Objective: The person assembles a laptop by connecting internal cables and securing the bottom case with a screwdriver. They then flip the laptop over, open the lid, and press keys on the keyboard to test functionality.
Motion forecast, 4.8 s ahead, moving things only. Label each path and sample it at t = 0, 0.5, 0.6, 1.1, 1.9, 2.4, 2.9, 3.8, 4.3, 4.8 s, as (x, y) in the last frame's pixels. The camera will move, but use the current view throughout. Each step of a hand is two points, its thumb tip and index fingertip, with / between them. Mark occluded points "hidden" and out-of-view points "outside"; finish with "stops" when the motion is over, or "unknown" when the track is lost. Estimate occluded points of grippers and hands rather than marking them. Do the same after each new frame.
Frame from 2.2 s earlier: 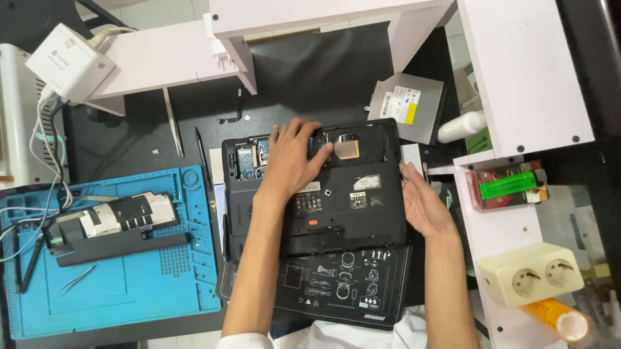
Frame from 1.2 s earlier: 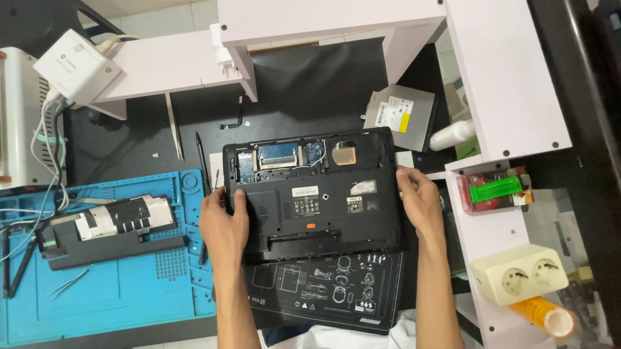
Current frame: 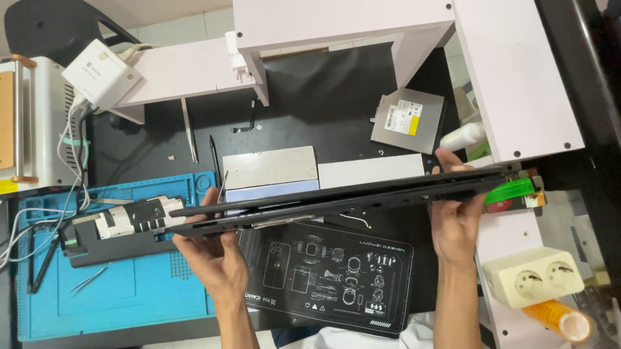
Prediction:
black Acer laptop: (338, 202) (334, 203) (334, 204) (338, 217) (325, 224) (327, 219) (333, 219) stops
left hand: (231, 228)/(202, 215) (241, 230)/(209, 219) (243, 231)/(210, 218) (244, 251)/(221, 236) (254, 267)/(242, 255) (252, 256)/(240, 250) (256, 239)/(239, 234) (246, 148)/(251, 158) (278, 187)/(266, 167) (349, 286)/(349, 245)
right hand: (453, 201)/(462, 165) (430, 195)/(451, 164) (428, 197)/(450, 166) (473, 208)/(448, 166) (404, 238)/(413, 210) (404, 231)/(414, 210) (403, 230)/(418, 213) (406, 230)/(419, 215) (405, 232)/(423, 212) (412, 240)/(425, 221)

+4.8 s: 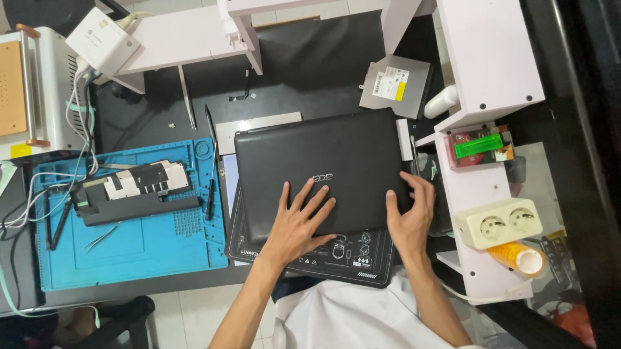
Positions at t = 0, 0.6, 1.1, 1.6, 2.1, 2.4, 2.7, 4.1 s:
black Acer laptop: (320, 175) (320, 175) (321, 175) (321, 167) (318, 144) stops
left hand: (333, 237)/(333, 198) (327, 235)/(328, 205) (339, 246)/(344, 239) (316, 178)/(310, 171) (297, 70)/(286, 65) (290, 61)/(283, 50) (258, 109)/(259, 79) (248, 174)/(233, 154)
right hand: (391, 192)/(402, 174) (355, 257)/(341, 238) (350, 255)/(347, 241) (351, 242)/(342, 224) (351, 241)/(341, 225) (348, 242)/(342, 229) (367, 184)/(379, 158) (391, 158)/(400, 124)

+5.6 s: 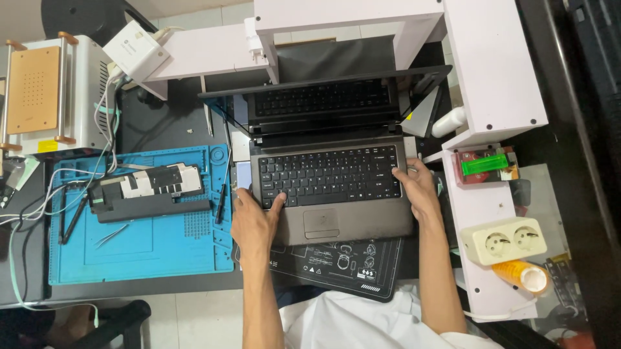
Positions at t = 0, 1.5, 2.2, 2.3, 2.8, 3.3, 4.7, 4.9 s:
left hand: (284, 196)/(247, 196) (319, 247)/(311, 201) (279, 165)/(248, 150) (274, 155)/(245, 144) (280, 143)/(247, 144) (279, 144)/(248, 144) (256, 156)/(251, 155) (256, 168)/(250, 170)
right hand: (395, 170)/(398, 164) (358, 245)/(355, 205) (382, 142)/(402, 129) (384, 137)/(406, 127) (395, 131)/(405, 128) (395, 137)/(407, 128) (396, 146)/(416, 134) (391, 157)/(406, 151)

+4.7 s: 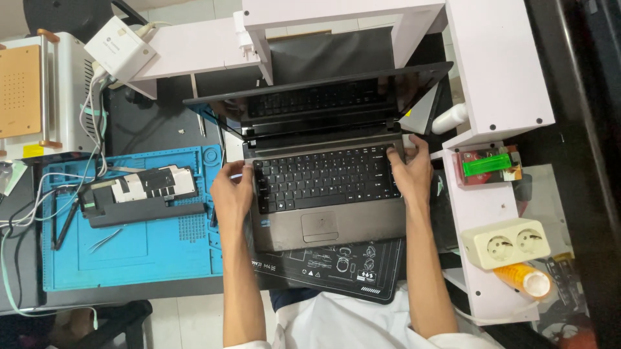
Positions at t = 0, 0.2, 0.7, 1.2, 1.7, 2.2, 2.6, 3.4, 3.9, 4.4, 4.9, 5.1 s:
left hand: (247, 165)/(242, 163) (248, 178)/(241, 178) (284, 195)/(244, 196) (284, 192)/(246, 195) (285, 193)/(246, 198) (281, 192)/(243, 200) (282, 194)/(246, 201) (272, 212)/(245, 222) (271, 214)/(249, 230) (274, 214)/(248, 229) (272, 218)/(249, 230) (271, 218)/(248, 231)
right hand: (391, 150)/(412, 137) (386, 161)/(402, 154) (383, 168)/(404, 164) (384, 167)/(404, 163) (381, 169)/(405, 160) (389, 170)/(396, 169) (379, 172)/(403, 164) (385, 180)/(396, 168) (385, 180)/(398, 167) (387, 180)/(400, 168) (387, 186)/(397, 173) (391, 186)/(397, 174)

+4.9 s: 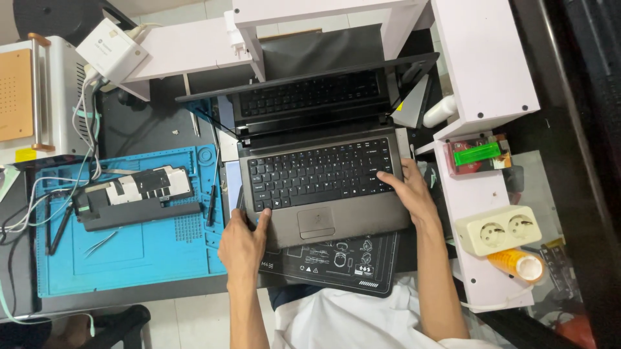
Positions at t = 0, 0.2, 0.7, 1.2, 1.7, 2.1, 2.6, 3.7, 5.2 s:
right hand: (381, 176)/(391, 163) (385, 176)/(391, 164) (392, 166)/(393, 167) (390, 166)/(393, 165) (395, 165)/(397, 167) (385, 167)/(391, 162) (388, 167)/(392, 162) (376, 167)/(401, 156) (347, 185)/(362, 144)

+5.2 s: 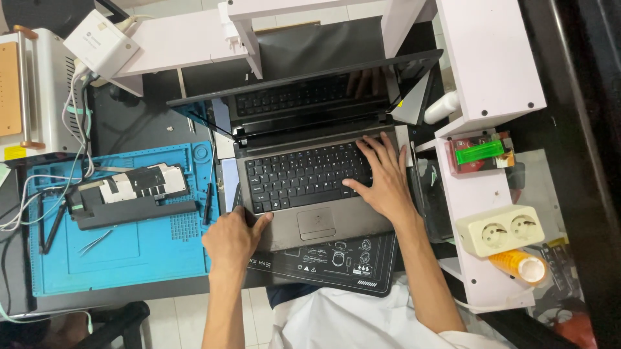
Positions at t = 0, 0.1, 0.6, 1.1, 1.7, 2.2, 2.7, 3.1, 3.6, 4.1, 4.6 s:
left hand: (272, 216)/(242, 226) (272, 214)/(241, 222) (268, 230)/(244, 228) (283, 232)/(243, 230) (283, 233)/(242, 236) (283, 229)/(242, 234) (277, 225)/(242, 233) (279, 226)/(245, 231) (278, 227)/(242, 229) (276, 225)/(243, 231) (273, 222)/(243, 232)
right hand: (345, 184)/(360, 142) (348, 183)/(367, 141) (393, 210)/(407, 189) (386, 193)/(405, 175) (390, 189)/(405, 177) (386, 190)/(406, 178) (384, 190)/(406, 173) (383, 192)/(408, 174) (390, 187)/(408, 188) (392, 182)/(408, 190) (392, 180)/(407, 189)

